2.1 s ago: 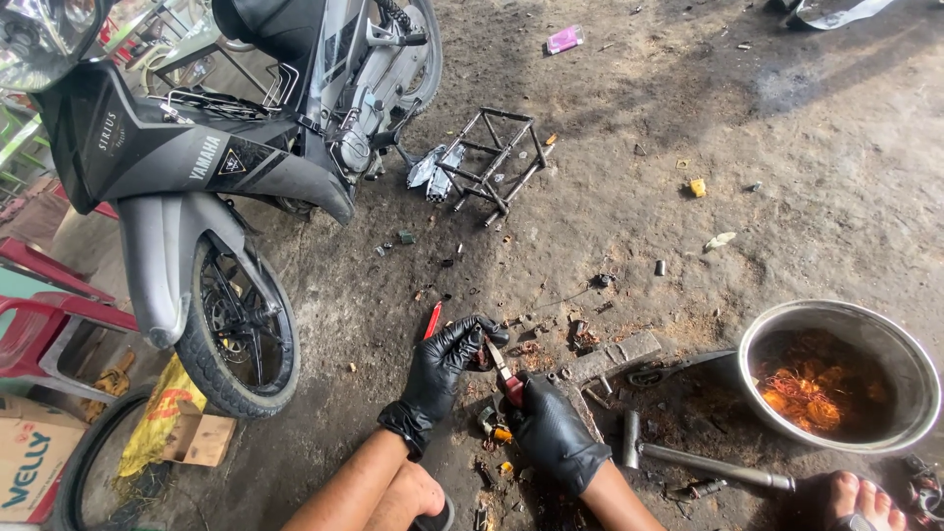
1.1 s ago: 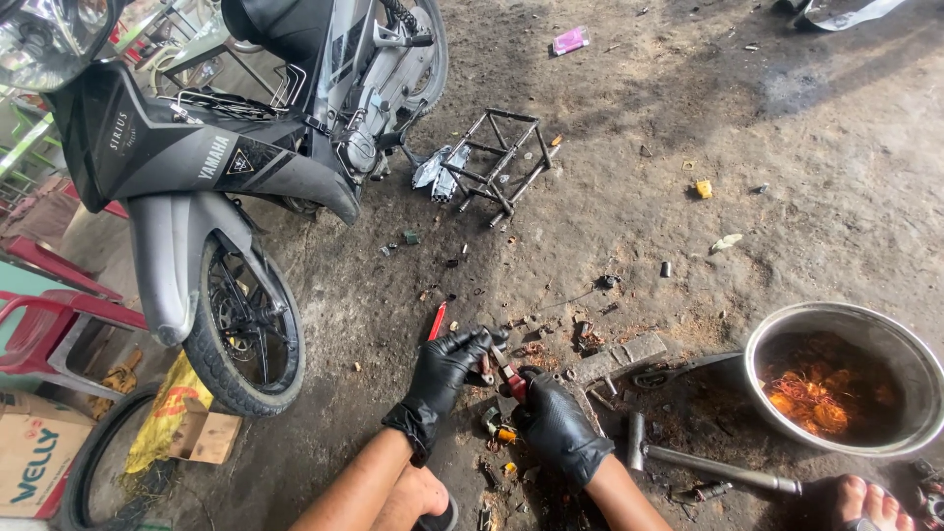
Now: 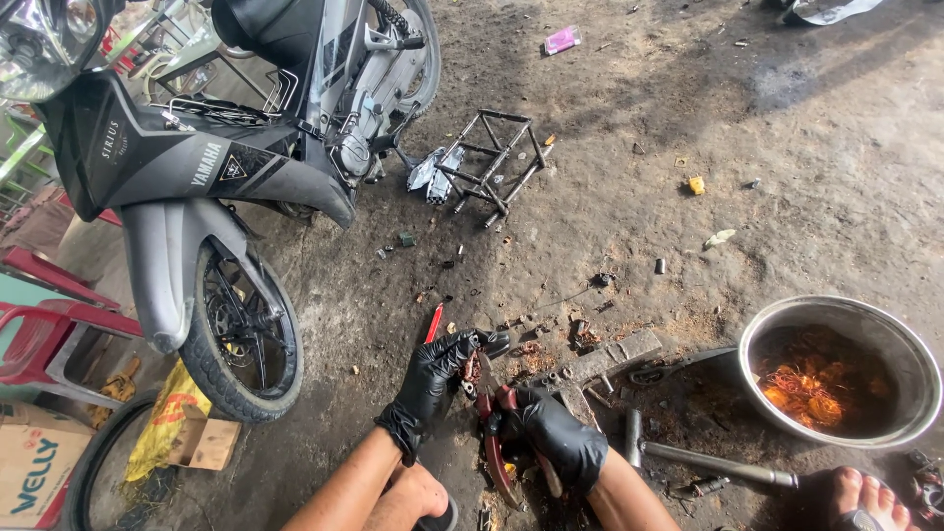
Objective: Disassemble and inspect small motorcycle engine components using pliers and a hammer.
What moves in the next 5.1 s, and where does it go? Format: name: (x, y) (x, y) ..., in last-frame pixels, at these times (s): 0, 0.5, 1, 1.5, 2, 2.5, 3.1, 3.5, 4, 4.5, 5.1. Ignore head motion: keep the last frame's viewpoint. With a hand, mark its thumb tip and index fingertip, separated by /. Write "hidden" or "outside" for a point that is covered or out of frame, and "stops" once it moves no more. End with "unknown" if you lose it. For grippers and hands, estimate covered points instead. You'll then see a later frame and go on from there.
right hand: (496, 398)/(494, 415) (503, 396)/(506, 399) (514, 373)/(497, 384) (504, 400)/(498, 399) (493, 421)/(498, 408) (497, 416)/(500, 411) (512, 383)/(498, 396) (509, 390)/(499, 400) (493, 405)/(495, 422) (509, 379)/(499, 395) (501, 419)/(501, 410)

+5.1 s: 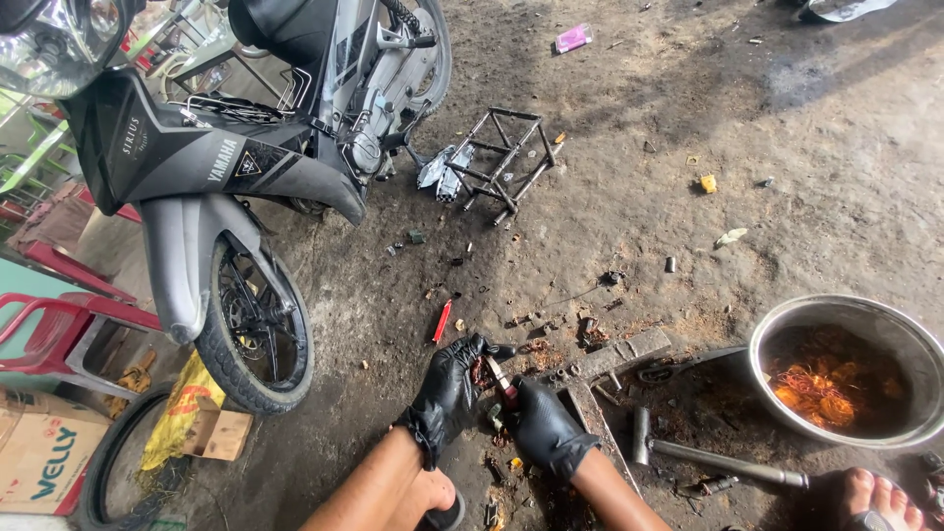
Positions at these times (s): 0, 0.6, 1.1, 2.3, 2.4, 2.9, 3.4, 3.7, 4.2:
red-handled pliers: (506, 386) (500, 395) (535, 392) (525, 489) stops
small engine part with copper winding: (478, 369) (475, 363) (481, 345) (509, 379) (509, 376) (512, 373) (519, 377) (524, 369) (492, 358)
left hand: (475, 335)/(490, 348) (472, 328)/(495, 332) (485, 356)/(485, 338) (503, 365)/(509, 359) (505, 361)/(513, 353) (505, 386)/(509, 365) (516, 390)/(518, 375) (507, 374)/(512, 363) (485, 351)/(495, 348)
right hand: (508, 412)/(508, 403) (505, 388)/(498, 404) (530, 393)/(533, 413) (523, 381)/(521, 365) (522, 378)/(519, 364) (531, 369)/(523, 349) (529, 367)/(519, 354) (542, 354)/(532, 345) (535, 354)/(524, 340)

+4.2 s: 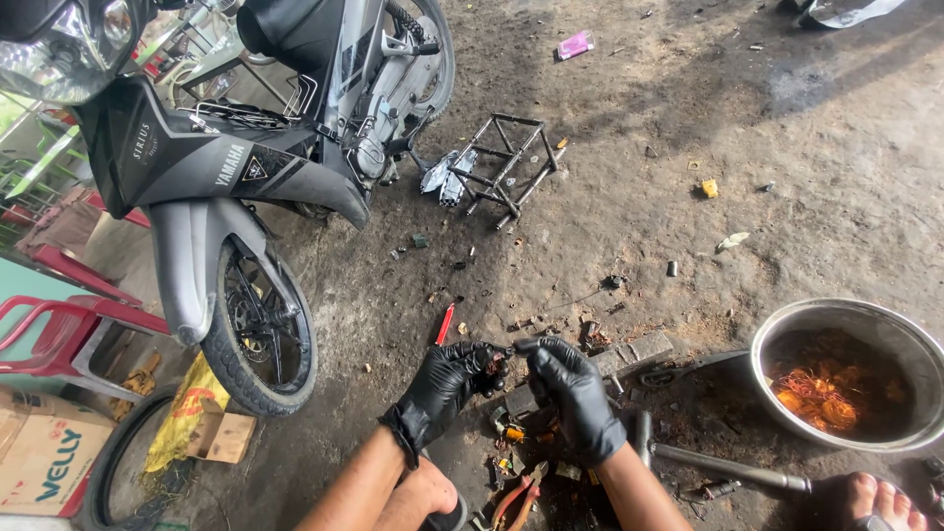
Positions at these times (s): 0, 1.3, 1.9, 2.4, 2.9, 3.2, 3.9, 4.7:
small engine part with copper winding: (496, 361) (519, 370) (519, 379) (528, 386) (526, 374) (531, 373) (543, 370) (536, 382)
left hand: (488, 355)/(498, 351) (517, 389)/(512, 342) (509, 383)/(515, 357) (518, 388)/(530, 362) (523, 385)/(520, 344) (513, 384)/(506, 332) (549, 403)/(540, 359) (510, 377)/(523, 372)
right hand: (538, 358)/(528, 344) (525, 369)/(513, 371) (517, 374)/(507, 376) (531, 377)/(526, 386) (535, 374)/(524, 371) (656, 340)/(635, 329) (615, 341)/(553, 319) (558, 360)/(549, 361)

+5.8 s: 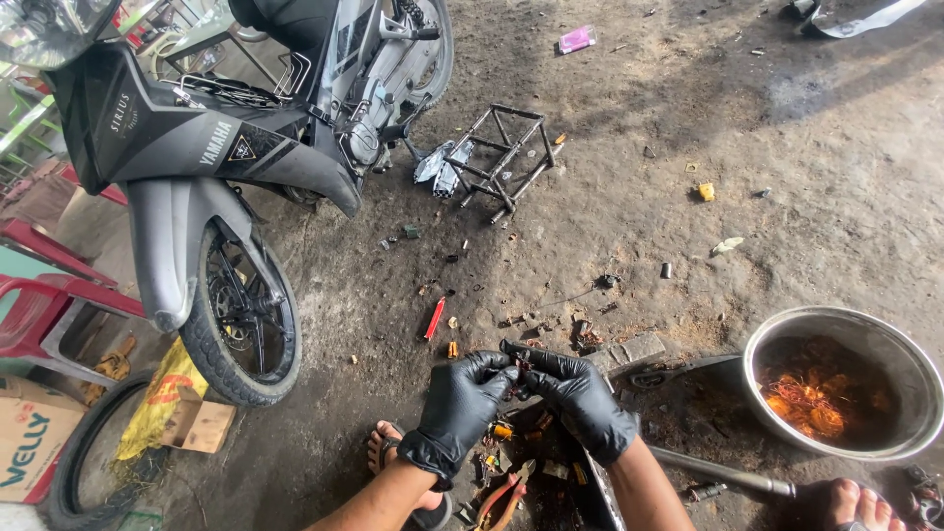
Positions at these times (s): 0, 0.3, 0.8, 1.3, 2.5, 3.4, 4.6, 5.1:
small engine part with copper winding: (521, 370) (518, 372) (523, 365) (528, 362) hidden (567, 233) stops
left hand: (512, 372)/(511, 365) (505, 367)/(510, 364) (507, 374)/(513, 362) (509, 378)/(514, 359) (540, 412)/(542, 392) (517, 374)/(514, 376) (549, 323)/(551, 314) (633, 407)/(633, 398)
right hand: (524, 374)/(512, 353) (522, 376)/(512, 350) (528, 367)/(520, 345) (531, 365)/(522, 341) (623, 352)/(621, 341) (626, 287)/(633, 279) (610, 411)/(604, 389) (641, 436)/(643, 423)

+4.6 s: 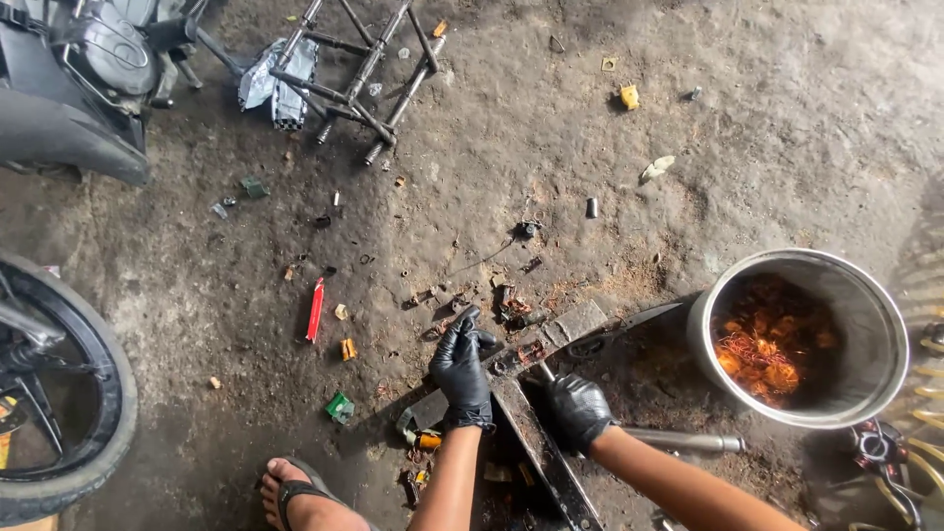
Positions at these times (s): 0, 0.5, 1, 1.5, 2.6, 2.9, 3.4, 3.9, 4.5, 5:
steel hammer: (649, 440) (649, 440) (626, 445) (619, 459) (490, 410) (365, 424) (502, 424) (494, 425) (507, 428) (495, 441)
short steel cylinder: hidden (572, 394) (496, 353) (508, 354) (509, 358) (509, 360) (513, 355) (512, 357) (512, 354) (509, 341)
left hand: (471, 325)/(473, 311) (584, 412)/(582, 397) (498, 362)/(497, 345) (508, 358)/(508, 343) (500, 371)/(511, 359) (506, 368)/(516, 360) (502, 367)/(515, 359) (502, 366)/(516, 360) (503, 363)/(517, 359) (508, 358)/(512, 342)
right hand: (551, 396)/(542, 368) (590, 430)/(591, 413) (614, 459)/(616, 421) (627, 450)/(623, 463) (591, 411)/(585, 394) (573, 404)/(563, 417) (612, 420)/(585, 397) (611, 392)/(578, 391) (613, 382)/(585, 389) (593, 399)/(597, 386)

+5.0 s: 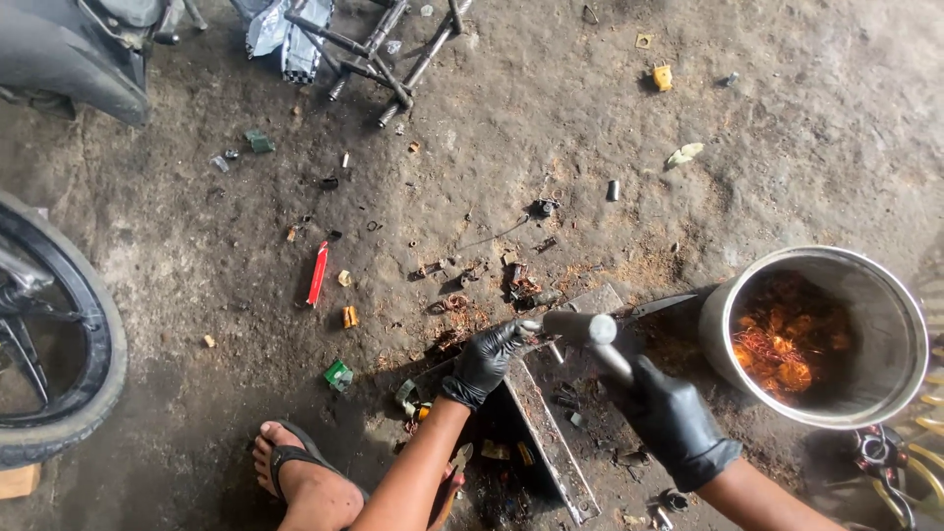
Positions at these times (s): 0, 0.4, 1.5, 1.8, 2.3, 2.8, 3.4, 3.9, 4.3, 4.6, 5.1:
small engine part with copper winding: (534, 333) (534, 333) (534, 333) (534, 333) (534, 333) (534, 333) (549, 323) (550, 322) (551, 325) stops
steel hammer: (621, 370) (627, 387) (600, 398) (589, 404) (595, 376) (652, 397) (651, 405) (653, 405) (655, 406) (655, 408) (668, 428)
short steel cylinder: (528, 324) (526, 321) (529, 332) (531, 333) (528, 330) (530, 319) (557, 310) (554, 308) (555, 308) (560, 314) hidden
left hand: (526, 341)/(532, 326) (522, 333)/(529, 321) (518, 345)/(532, 333) (521, 349)/(530, 332) (525, 348)/(536, 330) (524, 329)/(532, 323) (553, 322)/(561, 306) (549, 318)/(560, 307) (551, 318)/(562, 306) (556, 323)/(564, 312) (536, 328)/(530, 326)
right hand: (613, 388)/(617, 375) (623, 405)/(625, 390) (595, 397)/(601, 395) (583, 388)/(581, 410) (598, 386)/(593, 392) (659, 412)/(647, 401) (644, 428)/(645, 419) (644, 428)/(647, 421) (643, 427)/(651, 428) (644, 429)/(650, 426) (687, 449)/(670, 420)

